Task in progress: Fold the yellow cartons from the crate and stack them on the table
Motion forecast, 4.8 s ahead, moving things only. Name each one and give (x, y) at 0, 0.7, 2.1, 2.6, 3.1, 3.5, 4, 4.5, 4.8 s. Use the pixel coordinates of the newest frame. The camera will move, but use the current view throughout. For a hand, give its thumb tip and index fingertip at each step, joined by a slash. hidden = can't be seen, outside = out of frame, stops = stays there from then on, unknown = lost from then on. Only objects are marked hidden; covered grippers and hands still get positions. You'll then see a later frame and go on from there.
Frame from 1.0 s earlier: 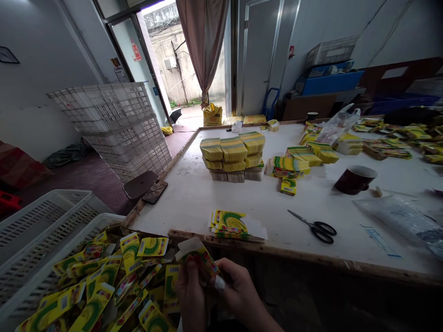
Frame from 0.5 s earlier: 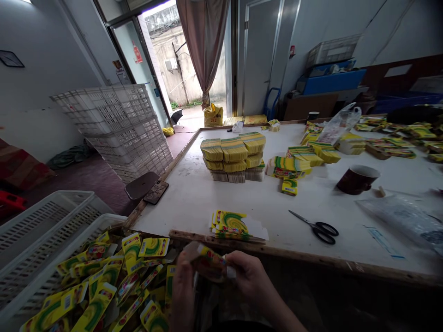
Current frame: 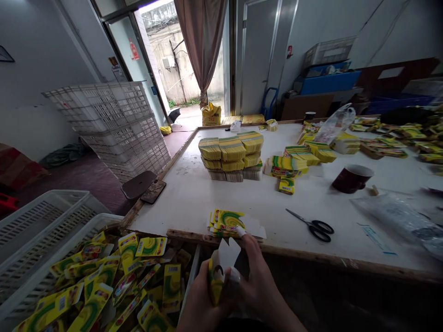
yellow carton: (220, 272) (223, 278) (75, 300) stops
yellow carton: hidden (231, 223) (231, 222) (189, 264) (209, 262) (218, 274) (225, 273) (221, 279) (214, 277)
left hand: (236, 297)/(223, 260) (233, 294)/(224, 263) (175, 255)/(165, 251) (176, 258)/(193, 252) (182, 257)/(192, 246) (227, 291)/(219, 255) (232, 280)/(217, 256) (224, 281)/(210, 253) (218, 290)/(213, 261)
right hand: (228, 268)/(229, 236) (221, 292)/(213, 256) (248, 235)/(239, 222) (209, 302)/(206, 265) (226, 266)/(219, 265) (223, 276)/(224, 249) (228, 273)/(212, 256) (223, 274)/(211, 255) (227, 287)/(212, 277)

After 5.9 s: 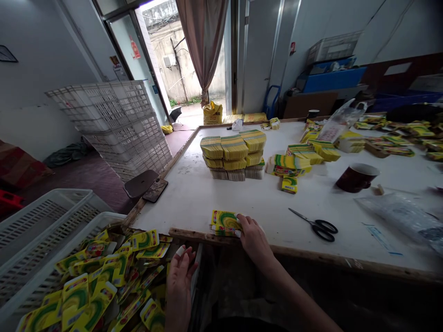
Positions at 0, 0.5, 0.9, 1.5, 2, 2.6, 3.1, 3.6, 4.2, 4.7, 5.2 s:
yellow carton: (229, 220) (211, 235) (191, 266) (214, 262) (226, 268) (223, 274) (221, 275) (131, 252) hidden hidden hidden
yellow carton: hidden (229, 220) (229, 220) (229, 220) (229, 220) (229, 220) (229, 220) (229, 222) (225, 222) (201, 261) (197, 266)
left hand: (186, 253)/(184, 247) (196, 256)/(202, 242) (177, 260)/(197, 254) (176, 267)/(187, 239) (232, 284)/(213, 250) (228, 279)/(211, 249) (222, 287)/(218, 262) (156, 261)/(168, 248) (197, 255)/(202, 249) (195, 258)/(203, 244) (185, 256)/(196, 251)
right hand: (246, 231)/(235, 217) (231, 248)/(226, 230) (209, 289)/(209, 266) (229, 258)/(221, 263) (223, 258)/(217, 240) (226, 268)/(214, 247) (234, 284)/(224, 276) (235, 234)/(232, 218) (243, 230)/(237, 216) (217, 274)/(218, 248) (208, 298)/(205, 253)

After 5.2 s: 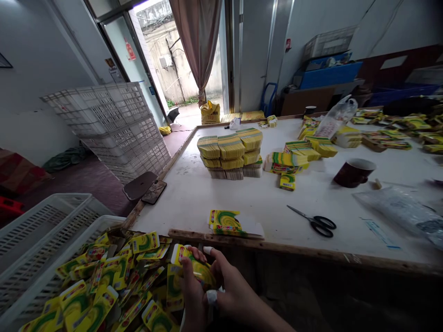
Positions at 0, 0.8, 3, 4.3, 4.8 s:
yellow carton: (194, 267) (216, 267) hidden hidden hidden
left hand: (184, 257)/(194, 252) (213, 290)/(207, 247) unknown
right hand: (208, 298)/(204, 254) (224, 278)/(215, 285) (249, 231)/(237, 219) unknown

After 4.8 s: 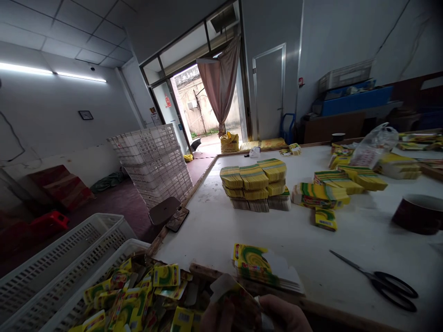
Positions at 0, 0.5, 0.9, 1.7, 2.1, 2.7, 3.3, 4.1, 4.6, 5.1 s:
yellow carton: hidden (248, 307) (264, 323) outside (248, 331) hidden hidden hidden hidden hidden
yellow carton: (255, 261) (255, 261) (255, 261) (255, 261) (255, 261) (255, 261) (255, 261) (252, 259) (231, 291) (242, 302)

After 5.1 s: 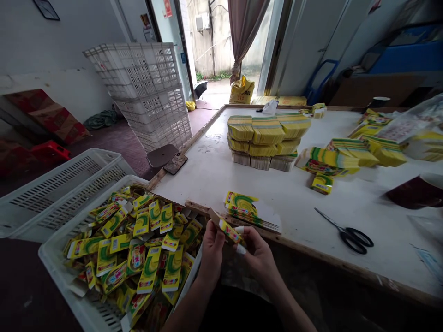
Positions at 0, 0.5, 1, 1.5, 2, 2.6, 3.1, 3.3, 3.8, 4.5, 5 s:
yellow carton: (228, 231) (226, 250) (240, 255) (228, 245) (218, 233) hidden hidden hidden hidden hidden hidden
yellow carton: (243, 205) (243, 205) (243, 205) (243, 205) (243, 205) (241, 206) (213, 238) (226, 228) (224, 234) (242, 257) (228, 255)
right hand: (230, 245)/(232, 236) (242, 256)/(231, 258) (238, 245)/(233, 227) (238, 254)/(226, 236) (234, 248)/(240, 216) (256, 221)/(257, 202) (219, 261)/(223, 236) (233, 247)/(232, 237) (233, 249)/(231, 246) (240, 245)/(237, 227) (235, 256)/(223, 238)

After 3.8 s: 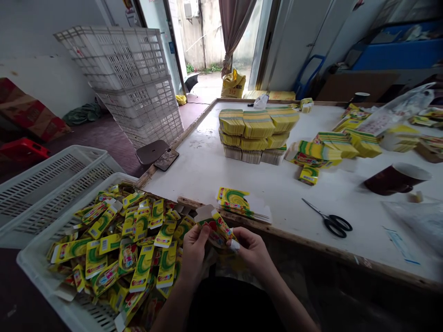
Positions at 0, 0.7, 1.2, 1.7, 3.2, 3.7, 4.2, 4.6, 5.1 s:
yellow carton: (217, 228) (235, 249) (221, 248) (223, 244) hidden hidden hidden hidden hidden
yellow carton: (235, 200) (235, 200) (235, 200) (235, 200) (192, 229) (210, 226) (222, 238) (229, 243) (217, 241)
left hand: (205, 224)/(210, 221) (237, 264)/(228, 229) (227, 250)/(219, 227) (224, 256)/(217, 224) (178, 219)/(199, 223) (196, 220)/(202, 218) (226, 254)/(216, 225) (227, 256)/(228, 237) (218, 254)/(216, 230)
right hand: (226, 242)/(224, 238) (233, 237)/(230, 220) (228, 248)/(216, 232) (228, 259)/(219, 252) (210, 263)/(208, 239) (229, 234)/(230, 235) (230, 238)/(242, 210) (228, 240)/(219, 221) (224, 250)/(212, 235)

